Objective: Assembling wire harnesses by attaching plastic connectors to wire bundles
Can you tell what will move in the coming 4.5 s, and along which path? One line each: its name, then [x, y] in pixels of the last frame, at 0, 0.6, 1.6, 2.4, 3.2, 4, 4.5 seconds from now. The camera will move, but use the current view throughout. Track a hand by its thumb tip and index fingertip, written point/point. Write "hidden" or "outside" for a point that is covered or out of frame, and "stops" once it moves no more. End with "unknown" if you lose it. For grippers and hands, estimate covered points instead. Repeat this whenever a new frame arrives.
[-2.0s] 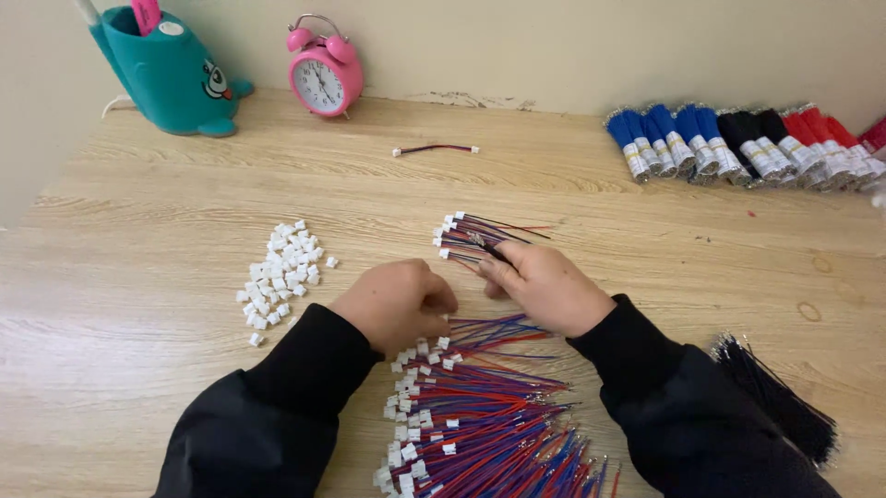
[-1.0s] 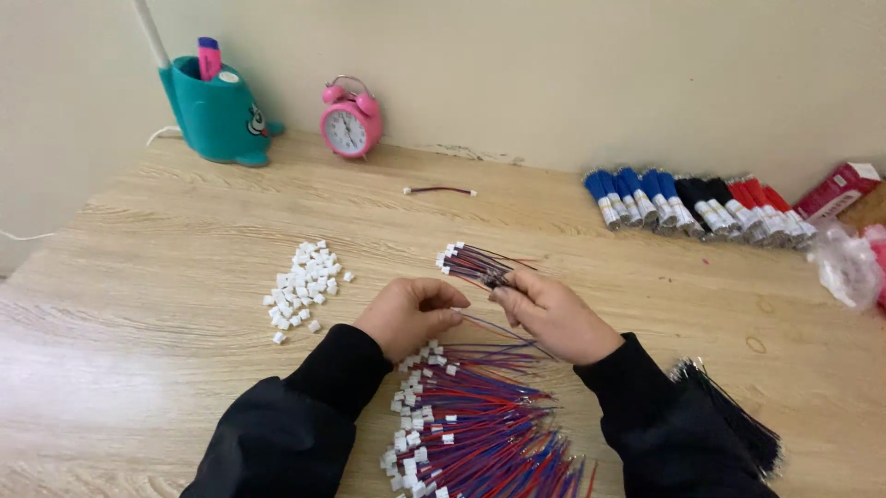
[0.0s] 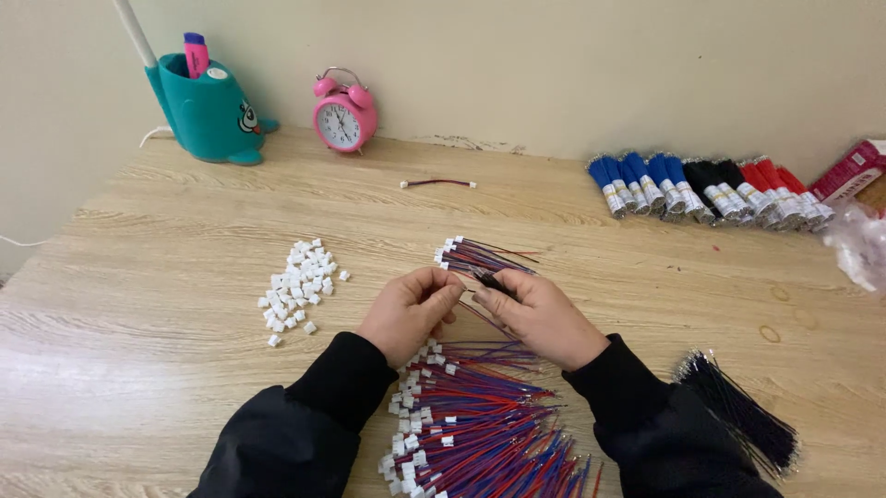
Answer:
small bunch of black wires: [496, 285] [504, 289] [502, 288] [494, 305] [501, 290] [498, 280] [508, 285]
white connector with colored wires: [487, 317] [482, 301] [480, 296] [472, 278] [472, 278] hidden hidden
white connector with colored wires: hidden hidden hidden [482, 352] [488, 327] [486, 313] [481, 303]
left hand: [461, 288]/[463, 288] [452, 293]/[461, 279] [461, 288]/[463, 272] [433, 345]/[438, 335] [441, 317]/[455, 313] [467, 295]/[467, 289] [456, 291]/[459, 276]
right hand: [478, 290]/[477, 301] [476, 299]/[478, 297] [475, 288]/[477, 296] [488, 311]/[495, 324] [482, 298]/[488, 317] [479, 283]/[480, 303] [479, 298]/[480, 292]

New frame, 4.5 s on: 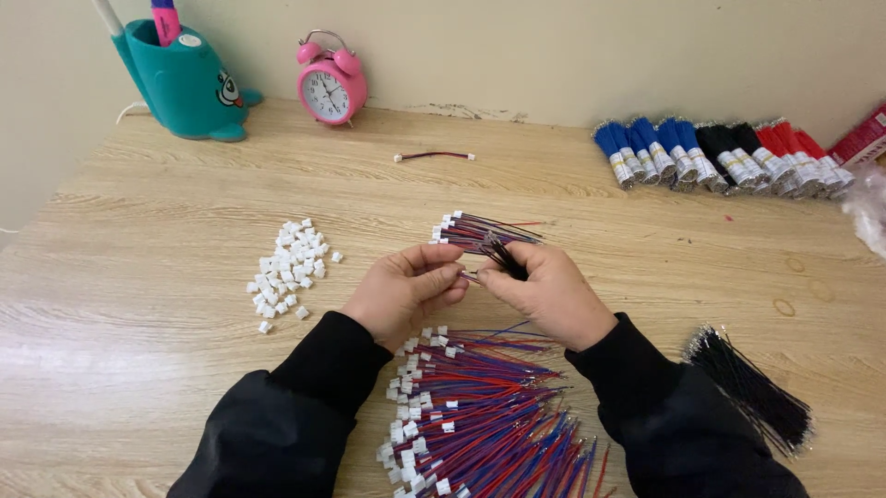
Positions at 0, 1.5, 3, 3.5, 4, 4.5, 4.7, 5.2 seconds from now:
small bunch of black wires: [509, 263] [503, 267] [493, 263] [515, 261] [470, 248] [481, 255] [476, 269] [497, 262]
white connector with colored wires: [482, 282] [482, 280] [473, 263] [473, 263] [470, 258] hidden hidden hidden
white connector with colored wires: hidden hidden [499, 345] [499, 336] [493, 315] [482, 292] stops
left hand: [455, 270]/[458, 254] [454, 268]/[455, 253] [453, 338]/[453, 326] [454, 333]/[471, 313] [442, 287]/[454, 274] [451, 279]/[448, 258] [452, 275]/[451, 264] [443, 276]/[447, 258]
right hand: [479, 277]/[480, 270] [476, 276]/[483, 275] [485, 271]/[479, 276] [505, 247]/[488, 252] [464, 257]/[464, 255] [473, 263]/[471, 275] [469, 273]/[462, 281] [462, 275]/[464, 271]

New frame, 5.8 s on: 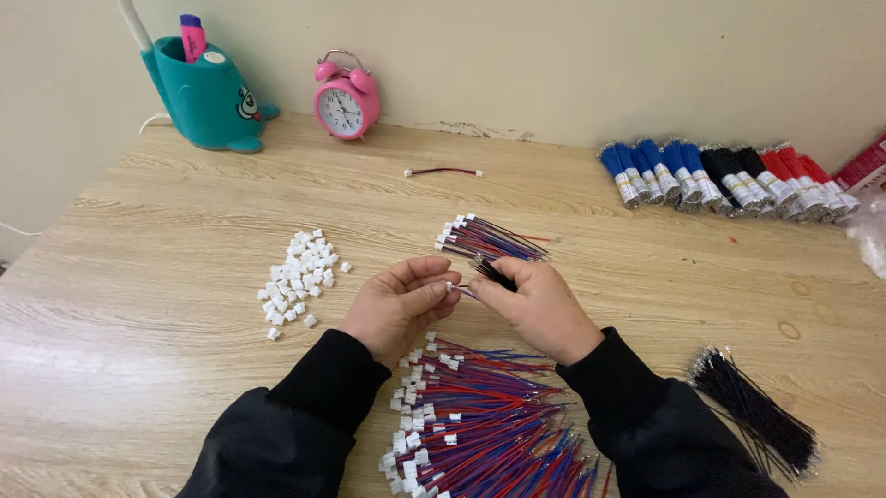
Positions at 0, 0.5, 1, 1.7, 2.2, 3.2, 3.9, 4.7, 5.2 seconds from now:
small bunch of black wires: [500, 278] [494, 281] [490, 281] [496, 256] [512, 268] [486, 282] stops
white connector with colored wires: [476, 296] [475, 293] [473, 293] [473, 261] [473, 261] hidden hidden hidden hidden
white connector with colored wires: hidden hidden hidden [478, 351] [483, 346] [481, 295] stops
left hand: [445, 288]/[446, 266] [446, 287]/[444, 264] [451, 289]/[452, 268] [432, 329]/[441, 316] [433, 341]/[442, 336] [456, 277]/[458, 271] [448, 287]/[453, 263] [450, 290]/[453, 264] [454, 291]/[459, 269]
right hand: [474, 284]/[472, 285] [473, 287]/[474, 291] [467, 283]/[471, 286] [488, 258]/[480, 269] [511, 251]/[497, 251] [472, 278]/[467, 293] [471, 287]/[473, 281] stops

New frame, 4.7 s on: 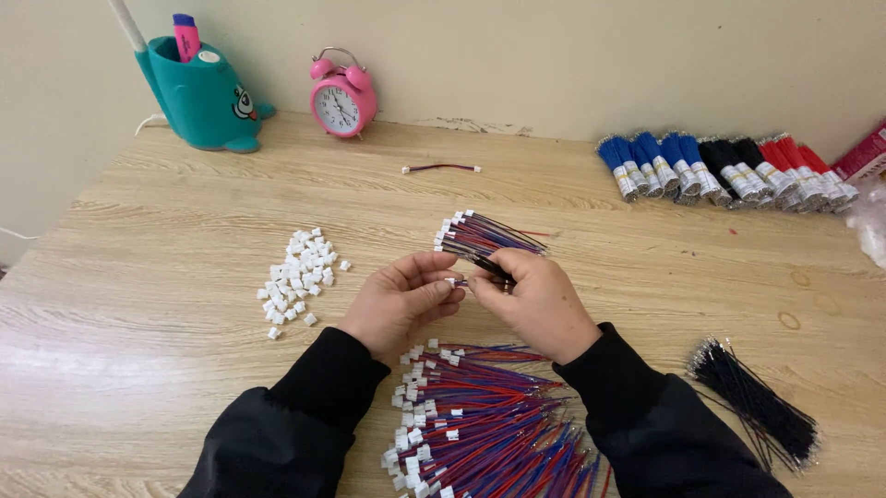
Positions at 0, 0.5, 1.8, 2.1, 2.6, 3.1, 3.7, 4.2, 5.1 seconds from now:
small bunch of black wires: [497, 271] [492, 276] [517, 236] [497, 249] [510, 259] [480, 275] [488, 269] [499, 268] [505, 268]
white connector with colored wires: [476, 288] [476, 291] [473, 265] [473, 265] [473, 265] hidden hidden hidden hidden
white connector with colored wires: hidden hidden [483, 348] [492, 347] [498, 325] [490, 308] [493, 316] [493, 316] [477, 286]
left hand: [450, 287]/[452, 261] [454, 287]/[458, 265] [438, 327]/[453, 297] [440, 345]/[442, 334] [452, 312]/[462, 300] [457, 271]/[458, 262] [457, 268]/[459, 266] [459, 269]/[463, 266] [449, 274]/[453, 255]
right hand: [473, 282]/[477, 280] [469, 285]/[472, 282] [509, 236]/[498, 250] [492, 252]/[483, 267] [504, 247]/[489, 249] [475, 276]/[464, 286] [475, 274]/[470, 285] [473, 270]/[471, 277] [478, 281]/[476, 274]

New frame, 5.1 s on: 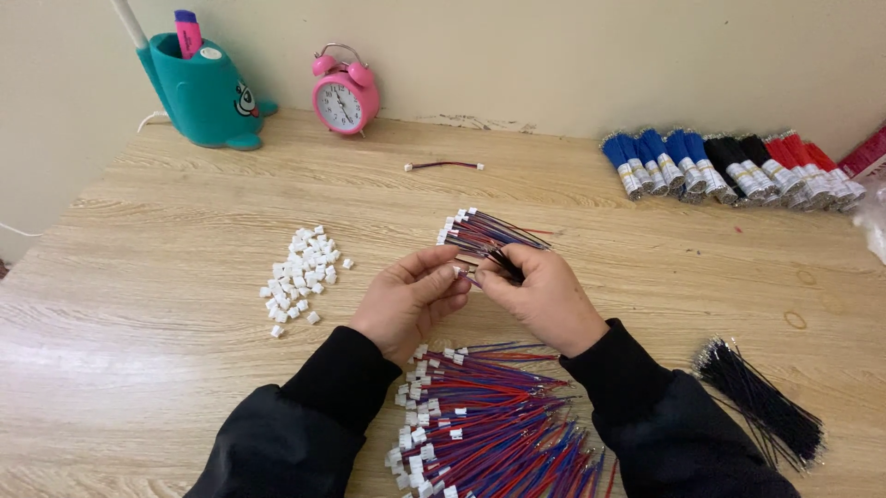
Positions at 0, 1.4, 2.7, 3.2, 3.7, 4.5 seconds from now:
small bunch of black wires: [508, 266] [502, 266] [513, 261] [476, 245] [498, 267] [499, 278]
white connector with colored wires: [480, 284] [482, 280] [485, 289] [479, 257] [481, 252] hidden
white connector with colored wires: hidden hidden [502, 347] [504, 350] [499, 351] [492, 308]
left hand: [452, 271]/[456, 253] [462, 271]/[464, 259] [457, 348]/[457, 338] [468, 358]/[469, 349] [464, 353]/[464, 343] [463, 289]/[463, 282]
right hand: [481, 279]/[479, 272] [476, 277]/[479, 271] [503, 253]/[488, 257] [469, 248]/[470, 247] [494, 276]/[483, 287] [471, 287]/[469, 288]

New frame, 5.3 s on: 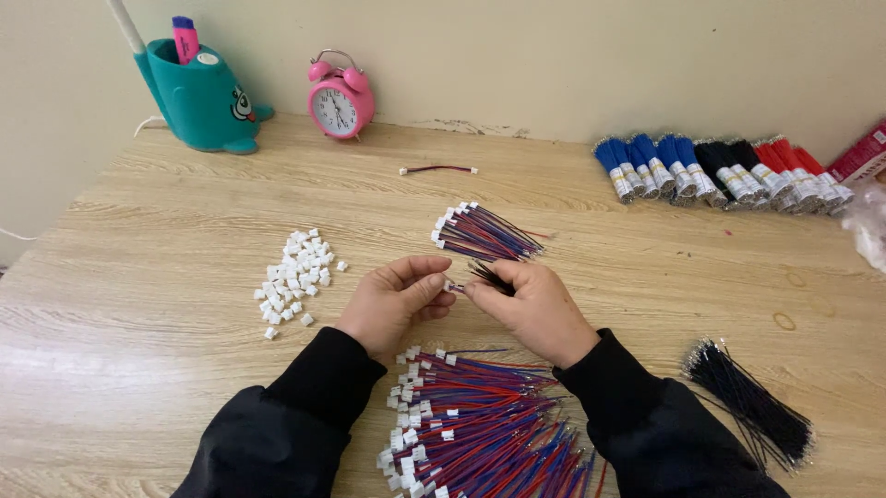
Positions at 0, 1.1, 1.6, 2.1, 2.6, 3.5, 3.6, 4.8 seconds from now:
small bunch of black wires: [496, 279] [489, 283] [541, 233] [497, 256] [487, 264] [488, 280] [489, 281] [500, 273]
white connector with colored wires: [475, 295] [478, 294] [490, 282] [479, 280] [479, 280] hidden hidden hidden
white connector with colored wires: hidden hidden [478, 352] [500, 365] [498, 348] [477, 305] [478, 306] [478, 289]
left hand: [442, 279]/[447, 265] [455, 279]/[454, 263] [454, 289]/[452, 259] [456, 366]/[458, 354] [455, 345]/[462, 333] [450, 279]/[449, 273] stops
right hand: [472, 289]/[467, 288] [465, 286]/[465, 290] [522, 226]/[513, 238] [489, 254]/[480, 272] [476, 265]/[472, 285] [473, 284]/[468, 290] [471, 284]/[466, 290] [472, 283]/[472, 277]

